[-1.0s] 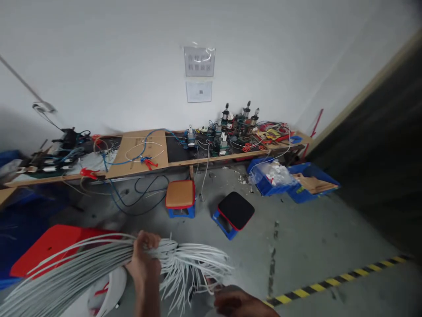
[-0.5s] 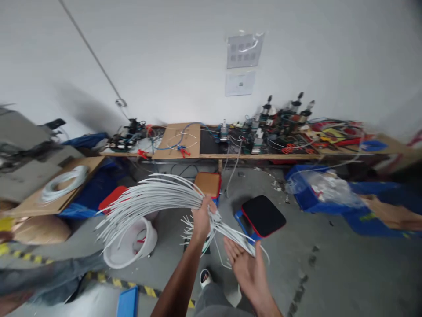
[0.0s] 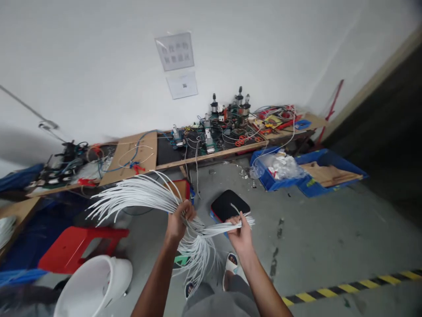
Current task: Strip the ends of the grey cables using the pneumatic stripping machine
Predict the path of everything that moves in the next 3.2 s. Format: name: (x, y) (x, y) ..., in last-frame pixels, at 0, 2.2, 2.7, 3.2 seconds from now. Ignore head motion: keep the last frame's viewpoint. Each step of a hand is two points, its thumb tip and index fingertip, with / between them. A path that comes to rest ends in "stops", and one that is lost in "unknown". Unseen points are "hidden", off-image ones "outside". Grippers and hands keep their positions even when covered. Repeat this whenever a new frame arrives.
bundle of grey cables: (181, 214) (189, 134) (222, 136) (236, 140)
left hand: (190, 199)/(184, 214) (191, 124)/(198, 132) (224, 128)/(227, 134) (215, 135)/(217, 141)

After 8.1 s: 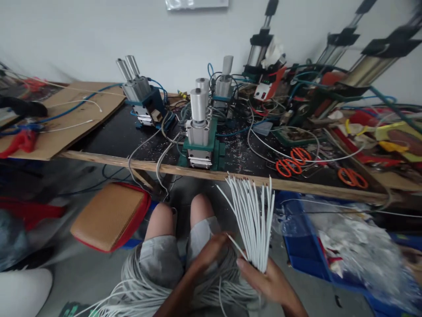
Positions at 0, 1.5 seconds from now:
bundle of grey cables: (247, 264) (201, 295)
left hand: (232, 231)/(239, 236) (163, 211)/(158, 217)
right hand: (237, 261)/(237, 260) (265, 256)/(265, 256)

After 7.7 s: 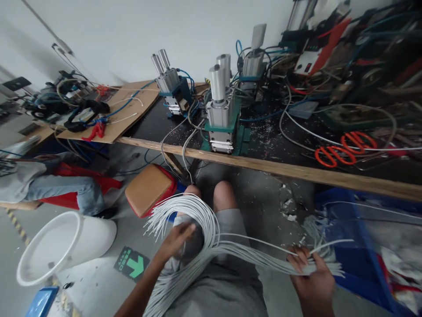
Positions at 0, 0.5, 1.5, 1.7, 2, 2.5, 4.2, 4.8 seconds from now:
bundle of grey cables: (208, 253) (209, 243) (209, 227) (210, 237) (213, 234) (209, 236) (239, 243) (201, 203)
left hand: (196, 226)/(197, 229) (208, 203)/(208, 207) (201, 211)/(201, 215) (201, 262)/(200, 244) (204, 261)/(207, 242) (216, 201)/(215, 199) (217, 224)/(228, 224) (183, 178)/(202, 189)
right hand: (308, 251)/(312, 260) (297, 251)/(301, 260) (299, 224)/(288, 232) (311, 235)/(295, 241) (311, 246)/(313, 261) (305, 244)/(315, 264) (223, 221)/(232, 239) (191, 212)/(195, 211)

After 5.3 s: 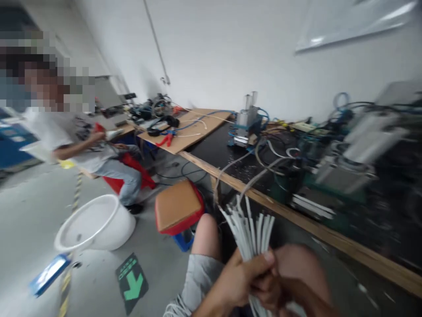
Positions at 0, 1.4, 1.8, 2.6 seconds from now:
bundle of grey cables: (254, 260) (292, 298) (283, 295) (272, 282)
single grey cable: hidden (330, 302) (323, 308) (311, 304)
left hand: (275, 262)/(273, 279) (326, 277)/(303, 276) (308, 285)/(299, 287) (298, 277)/(295, 287)
right hand: (282, 270)/(267, 270) (333, 307)/outside (329, 315)/(312, 309) (316, 301)/(305, 307)

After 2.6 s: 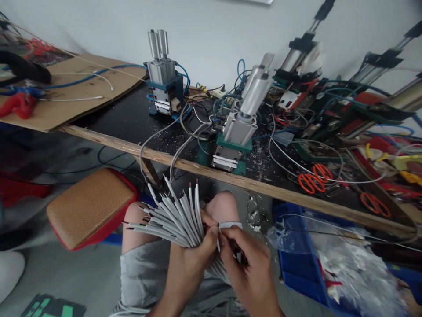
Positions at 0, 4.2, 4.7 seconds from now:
single grey cable: (222, 240) (224, 208) (224, 208)
right hand: (224, 236)/(218, 244) (227, 172)/(223, 163) (227, 171)/(222, 164)

